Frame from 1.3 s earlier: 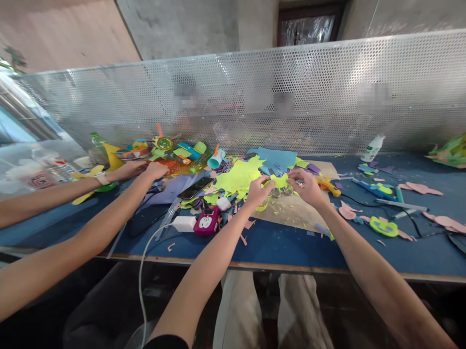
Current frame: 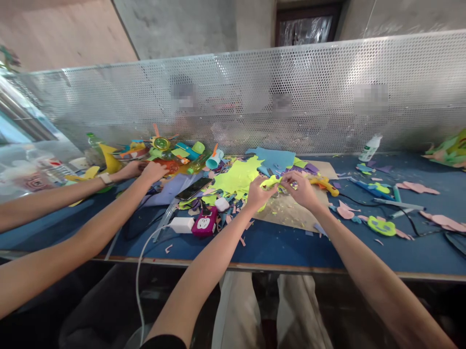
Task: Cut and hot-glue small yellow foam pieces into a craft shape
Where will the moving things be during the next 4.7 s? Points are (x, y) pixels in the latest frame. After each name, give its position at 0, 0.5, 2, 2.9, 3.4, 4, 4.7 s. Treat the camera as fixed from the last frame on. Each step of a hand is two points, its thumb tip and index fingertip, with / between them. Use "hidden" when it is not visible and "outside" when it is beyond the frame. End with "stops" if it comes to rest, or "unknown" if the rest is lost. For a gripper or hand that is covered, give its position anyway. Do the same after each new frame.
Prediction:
small yellow foam cutout: (270, 181) (270, 179) (273, 182) (278, 190) (274, 181) (277, 185) (280, 200)
left hand: (279, 185)/(272, 183) (277, 182)/(265, 193) (276, 185)/(270, 192) (267, 182)/(269, 188) (277, 182)/(265, 189) (284, 190)/(269, 195) (278, 183)/(277, 179)
right hand: (283, 183)/(283, 183) (289, 177)/(288, 178) (284, 182)/(282, 182) (290, 176)/(289, 179) (300, 169)/(298, 171) (297, 174)/(296, 176) (292, 177)/(290, 181)

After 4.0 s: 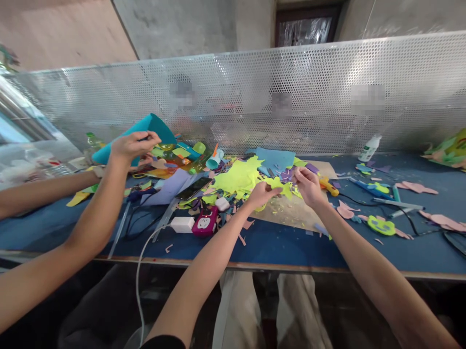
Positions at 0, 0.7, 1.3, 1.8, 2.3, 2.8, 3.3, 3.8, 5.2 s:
small yellow foam cutout: (277, 185) (281, 200) stops
left hand: (285, 190)/(269, 195) (278, 183)/(277, 178) (274, 183)/(276, 179) (270, 181)/(271, 179) (270, 179)/(271, 179) (279, 185)/(282, 184) (280, 188)/(282, 186) (278, 186)/(280, 186) (264, 179)/(262, 183)
right hand: (297, 173)/(297, 176) (292, 177)/(290, 181) (290, 183)/(279, 188) (282, 189)/(274, 181) (283, 184)/(280, 184) (282, 184)/(284, 182) (282, 186)/(283, 181) (282, 186)/(282, 182) (281, 206)/(285, 202)

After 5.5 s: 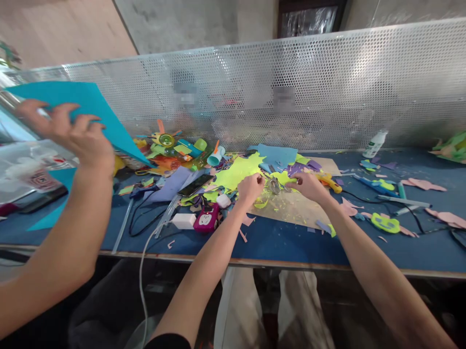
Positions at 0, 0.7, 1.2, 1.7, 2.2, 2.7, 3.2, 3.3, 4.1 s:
small yellow foam cutout: (282, 177) (280, 178) (283, 189) (282, 187) (280, 180) (280, 181) stops
left hand: (268, 176)/(268, 181) (279, 184)/(280, 179) (283, 184)/(279, 181) (282, 182)/(276, 182) (278, 176)/(278, 175) unknown
right hand: (286, 184)/(289, 181) (282, 184)/(286, 186) (287, 179)/(284, 181) (286, 179)/(283, 178) (289, 178)/(286, 179) (287, 177)/(289, 171) (287, 177)/(285, 172) (286, 179)/(283, 175) (289, 177)/(287, 179)

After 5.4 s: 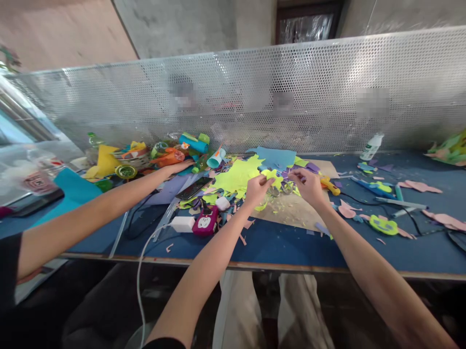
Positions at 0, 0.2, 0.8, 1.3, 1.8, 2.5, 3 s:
small yellow foam cutout: (272, 177) (264, 171) (273, 177) (275, 179) (279, 179) (280, 182) (282, 183)
left hand: (276, 179)/(262, 188) (267, 173)/(263, 180) (275, 179)/(273, 183) (277, 180)/(274, 181) (278, 183)/(275, 182) (276, 185)/(277, 180) (280, 186)/(279, 181)
right hand: (292, 176)/(290, 178) (286, 180)/(285, 182) (284, 181)/(283, 179) (286, 179)/(285, 179) (285, 181)/(284, 180) (290, 184)/(284, 183) (282, 184)/(281, 184)

